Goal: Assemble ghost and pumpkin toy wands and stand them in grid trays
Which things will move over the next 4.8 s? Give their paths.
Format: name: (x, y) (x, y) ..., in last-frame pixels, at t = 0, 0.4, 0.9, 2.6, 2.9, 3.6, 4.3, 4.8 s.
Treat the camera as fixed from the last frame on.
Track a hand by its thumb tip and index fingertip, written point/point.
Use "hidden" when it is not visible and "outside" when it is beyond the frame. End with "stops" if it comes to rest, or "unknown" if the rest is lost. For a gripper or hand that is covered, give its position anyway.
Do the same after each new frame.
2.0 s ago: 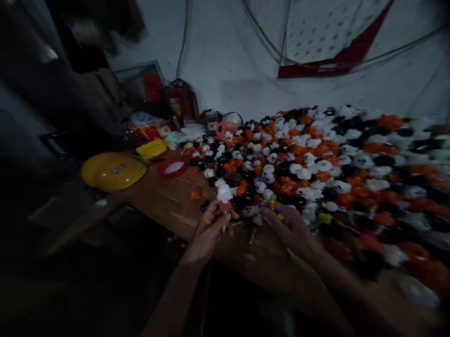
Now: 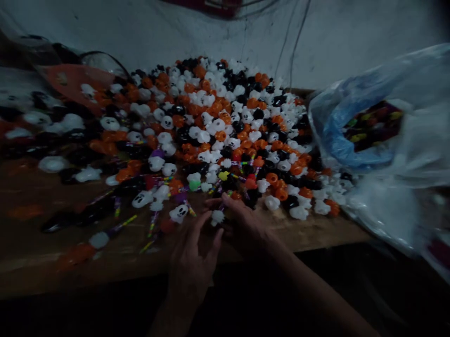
wand stick with yellow collar: hidden (243, 206) (249, 217) (260, 221) (258, 217) (253, 204) (250, 192) (258, 184)
wand stick with white collar: (215, 216) (213, 222) (221, 236) (245, 218) (243, 212) (239, 195) (204, 187) (204, 187)
left hand: (215, 232)/(209, 214) (216, 226)/(214, 216) (219, 245)/(223, 230) (218, 157)/(213, 153) (219, 152)/(216, 143) (234, 175)/(234, 190) (194, 163)/(193, 178) (217, 148)/(211, 149)

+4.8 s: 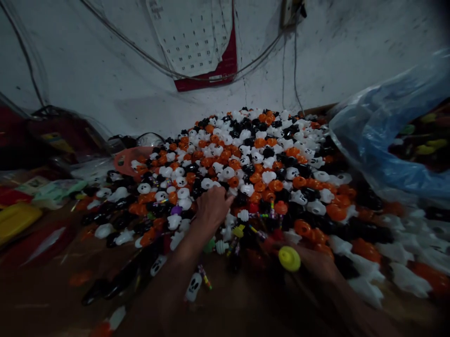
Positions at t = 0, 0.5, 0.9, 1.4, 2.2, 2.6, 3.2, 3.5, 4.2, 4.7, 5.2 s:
wand stick with yellow collar: (284, 247) (292, 235) (254, 242) (247, 261) (238, 277) (241, 279) (245, 291) (248, 298) (249, 299) (245, 301) (243, 312)
white ghost head: hidden (227, 190) (227, 245) (231, 261) (229, 277) (229, 278) (229, 286) (231, 290) (238, 295) (239, 301) (235, 302)
left hand: (232, 197)/(227, 198) (234, 196)/(227, 186) (235, 251)/(238, 230) (223, 241)/(236, 246) (218, 252)/(233, 261) (215, 255)/(232, 271) (221, 260)/(238, 275) (223, 263)/(240, 279) (228, 276)/(243, 283) (232, 279)/(241, 304) (226, 283)/(239, 291)

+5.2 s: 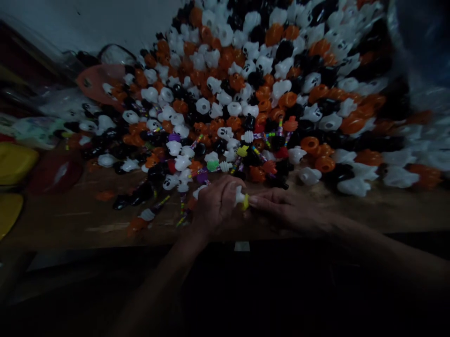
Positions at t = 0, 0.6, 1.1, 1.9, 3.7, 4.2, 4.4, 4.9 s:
wand stick with yellow collar: (246, 201) (270, 204) (266, 230) (282, 209) outside outside outside (399, 192)
white ghost head: (239, 196) (229, 206) (240, 211) (250, 203) hidden hidden hidden hidden
left hand: (230, 183)/(242, 191) (228, 185)/(241, 199) (235, 188)/(247, 203) (246, 183)/(257, 196) unknown
right hand: (251, 199)/(255, 223) (264, 216)/(254, 195) (269, 220)/(250, 213) (269, 210)/(260, 201) outside outside outside (399, 192)/(410, 165)

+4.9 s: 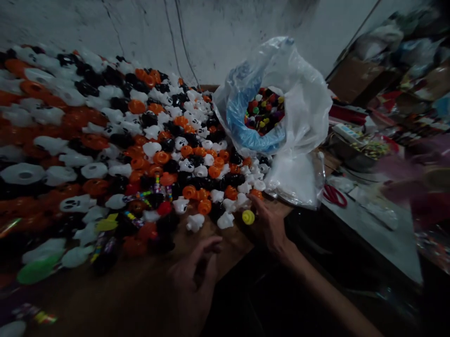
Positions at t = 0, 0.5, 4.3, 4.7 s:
wand stick with yellow collar: (248, 217) (208, 245) outside outside
white ghost head: hidden (172, 241) outside outside
white ghost head: hidden hidden (149, 224) (121, 246)
left hand: (212, 256)/(217, 242) (172, 241)/(183, 240) (120, 213)/(129, 214) (76, 240)/(93, 244)
right hand: (248, 217)/(247, 197) (187, 265)/(183, 243) unknown

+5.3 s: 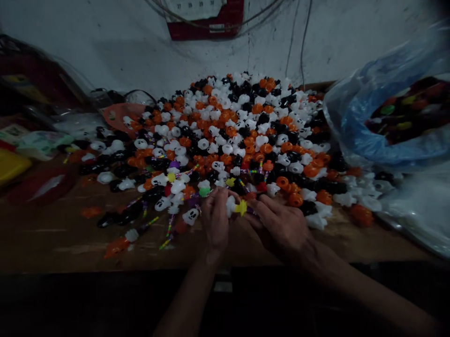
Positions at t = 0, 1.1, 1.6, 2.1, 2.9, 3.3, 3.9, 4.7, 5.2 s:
white ghost head: (231, 206) hidden hidden (143, 207) stops
second wand stick with yellow collar: (241, 208) hidden hidden (149, 197) stops
wand stick with orange collar: hidden hidden hidden hidden (299, 173) (265, 176) (268, 174) (272, 171) (280, 183)
wand stick with red collar: (262, 187) (262, 187) (262, 187) (262, 187) hidden hidden hidden (256, 163) (266, 178)
second wand stick with white collar: hidden hidden hidden hidden (206, 164) (234, 191) (228, 211) (232, 206) (250, 180)
right hand: (247, 214)/(247, 207) (365, 148)/(362, 152) unknown

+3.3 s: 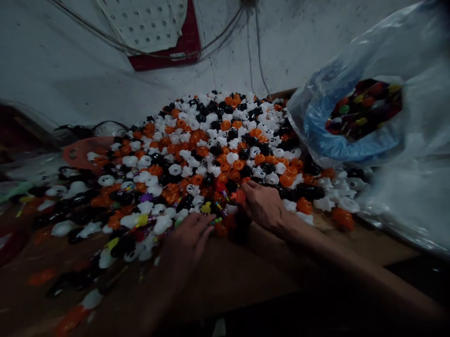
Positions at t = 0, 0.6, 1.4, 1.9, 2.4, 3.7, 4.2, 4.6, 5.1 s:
wand stick with orange collar: (240, 197) (240, 196) (240, 195) (252, 206) (260, 197) (237, 246) (233, 240) (250, 233) (249, 234)
wand stick with red collar: hidden hidden (226, 186) (240, 199) (250, 193) (219, 233) (223, 221) (241, 217) (234, 217)
second wand stick with white collar: (207, 221) (204, 246) (202, 244) (220, 208) (237, 196) (204, 223) (171, 232) hidden hidden
orange pumpkin head: hidden hidden hidden hidden hidden (195, 230) (156, 232) (119, 243) (67, 258)
left hand: (208, 226)/(216, 214) (209, 244)/(212, 235) (213, 232)/(212, 229) (203, 196)/(215, 195) (219, 200)/(212, 191) (198, 215)/(206, 235) (149, 222)/(157, 236) unknown

